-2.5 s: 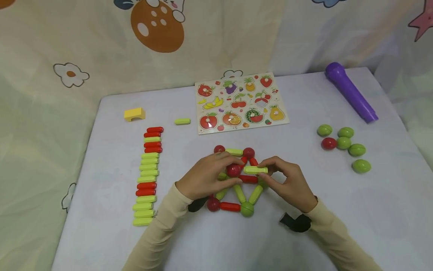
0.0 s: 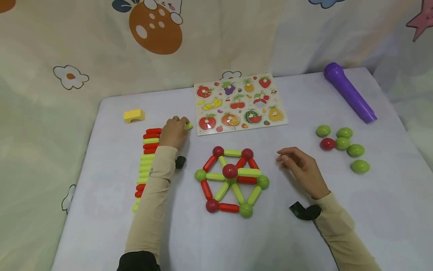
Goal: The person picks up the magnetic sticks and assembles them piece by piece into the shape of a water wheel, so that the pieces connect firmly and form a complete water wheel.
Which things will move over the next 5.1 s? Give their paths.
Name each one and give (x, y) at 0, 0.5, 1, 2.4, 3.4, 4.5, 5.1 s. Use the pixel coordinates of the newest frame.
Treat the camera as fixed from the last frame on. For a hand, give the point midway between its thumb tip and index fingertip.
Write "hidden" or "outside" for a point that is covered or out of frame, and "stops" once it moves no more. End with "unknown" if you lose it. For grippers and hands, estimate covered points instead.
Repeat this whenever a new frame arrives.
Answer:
green magnetic stick: (187, 126) (250, 166) (271, 168) (264, 180) (264, 180) hidden hidden
red magnetic ball: (327, 144) (327, 144) (327, 144) (327, 144) (281, 162) (267, 177) (267, 177)
left hand: (189, 126) (253, 169) (260, 172) (246, 177) (246, 179) (221, 150) (164, 130)
right hand: (283, 157) (267, 169) (271, 170) (266, 183) (286, 165) (260, 184) (259, 185)

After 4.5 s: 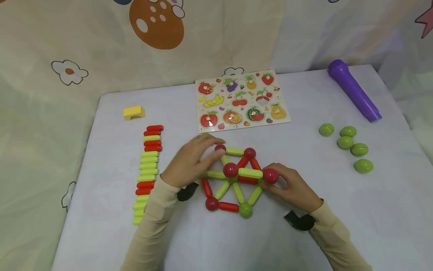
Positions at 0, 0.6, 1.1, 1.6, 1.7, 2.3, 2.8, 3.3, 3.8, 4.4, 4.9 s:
magnetic stick and ball wheel: (232, 181) (233, 180) (233, 180) (237, 182) (237, 182) (236, 178) (236, 169) (237, 170) (239, 175) (245, 175) (245, 175)
green magnetic stick: (250, 173) (250, 173) (250, 173) (250, 173) (250, 173) (251, 170) (258, 160) (243, 144) (241, 147) (243, 146) (248, 147)
red magnetic ball: (271, 176) (271, 176) (270, 176) (272, 176) (272, 176) (268, 163) (264, 143) (246, 131) (242, 134) (242, 134) (248, 134)
red magnetic stick: (155, 128) (161, 128) (176, 123) (237, 181) (247, 188) (232, 162) (222, 160) (220, 176) (225, 184) (235, 166) (238, 166)
left hand: (224, 148) (165, 127) (181, 125) (239, 181) (246, 186) (239, 165) (230, 163) (230, 177) (235, 183) (245, 166) (248, 165)
right hand: (263, 183) (262, 184) (263, 185) (283, 190) (265, 203) (250, 206) (253, 184) (242, 166) (244, 167) (254, 143) (253, 144)

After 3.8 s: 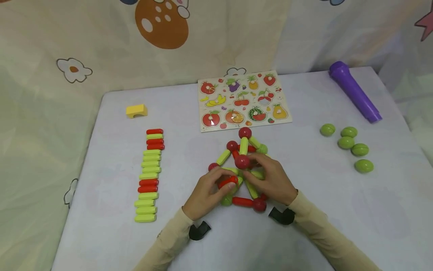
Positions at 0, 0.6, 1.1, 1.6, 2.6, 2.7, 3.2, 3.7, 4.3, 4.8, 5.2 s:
green magnetic stick: (244, 146) (245, 145) (250, 146) (254, 149) (259, 148) stops
red magnetic ball: (245, 133) (244, 133) (250, 133) (263, 137) (268, 135) stops
red magnetic stick: (228, 181) (238, 164) (241, 163) (238, 160) (241, 160) (246, 163) (270, 168) (267, 171) stops
red magnetic stick: (155, 131) (155, 131) (155, 131) (155, 131) (155, 131) (155, 131) (155, 131) (155, 131) (155, 131) (161, 130) (210, 131)
left hand: (238, 181) (247, 164) (251, 163) (247, 160) (252, 163) (257, 166) (256, 167) (253, 168) (206, 131) (160, 127) (213, 133)
right hand: (246, 166) (256, 142) stops

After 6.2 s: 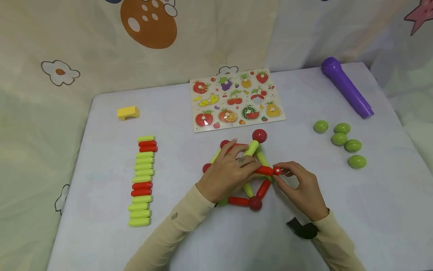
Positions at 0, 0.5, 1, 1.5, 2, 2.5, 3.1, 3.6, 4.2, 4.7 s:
magnetic stick and ball wheel: (244, 175) (243, 174) (243, 175) (243, 174) (242, 174) (241, 172) (237, 165) (231, 169) stops
green magnetic stick: (252, 148) (252, 148) (252, 148) (252, 148) (252, 148) (252, 148) (236, 141) (214, 154) stops
red magnetic ball: (259, 135) (259, 135) (259, 135) (259, 135) (259, 135) (259, 135) (236, 125) (200, 145) stops
red magnetic stick: (265, 171) (263, 167) (263, 167) (263, 168) (264, 169) (260, 168) (253, 151) (234, 147) stops
green magnetic ball: (357, 161) (357, 161) (357, 161) (316, 161) (279, 171) (279, 171) (270, 146) (237, 131) stops
left hand: (261, 172) (259, 170) (260, 169) (260, 169) (260, 170) (243, 158) (217, 179) (227, 208) (149, 134) (151, 135)
right hand: (277, 174) (278, 174) (362, 159) (320, 163) (282, 172) (275, 176) (268, 156) (249, 148) (263, 144) (264, 144)

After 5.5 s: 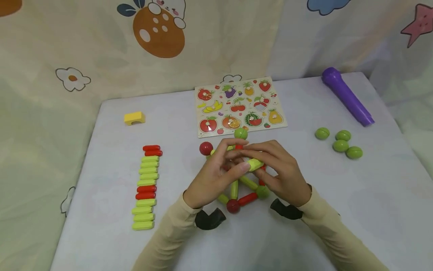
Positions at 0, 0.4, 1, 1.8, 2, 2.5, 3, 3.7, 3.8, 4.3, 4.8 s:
green magnetic stick: (254, 164) (255, 154) (252, 160) stops
red magnetic stick: (151, 148) (151, 148) (151, 148) (155, 147) (156, 146) (227, 149) (269, 147) (266, 154) stops
green magnetic ball: (322, 133) (322, 133) (322, 133) (322, 133) (322, 133) (322, 133) (322, 133) (322, 133) (322, 133) (322, 133) (309, 138)
left hand: (251, 159) (242, 166) (242, 168) (153, 143) (155, 144) (227, 145) (254, 160) (252, 168) stops
right hand: (248, 160) (255, 160) (254, 164) (260, 159) (262, 157) (255, 155) (266, 151) (265, 159) (266, 160) (295, 135) (307, 138)

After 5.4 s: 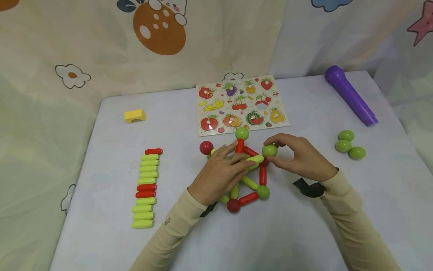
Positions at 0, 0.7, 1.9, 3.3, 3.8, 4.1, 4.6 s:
green magnetic stick: (214, 152) (205, 152) (222, 156) stops
red magnetic ball: (206, 148) (198, 149) (206, 152) hidden (207, 148) (207, 148) hidden
red magnetic stick: (240, 146) (232, 142) (236, 144) (240, 145) stops
green magnetic ball: (242, 133) (231, 130) (233, 128) (241, 128) stops
green magnetic stick: (256, 160) (248, 154) (258, 158) stops
green magnetic ball: (269, 151) (270, 152) (275, 152) (276, 156) stops
red magnetic stick: (154, 151) (154, 151) (154, 151) (154, 151) (157, 151) (158, 151) (220, 167)
left hand: (253, 170) (247, 157) (215, 153) (241, 132) (187, 131) (161, 148) (223, 163)
right hand: (269, 153) (267, 155) (267, 158) (268, 162) (276, 155) (284, 154) (276, 173)

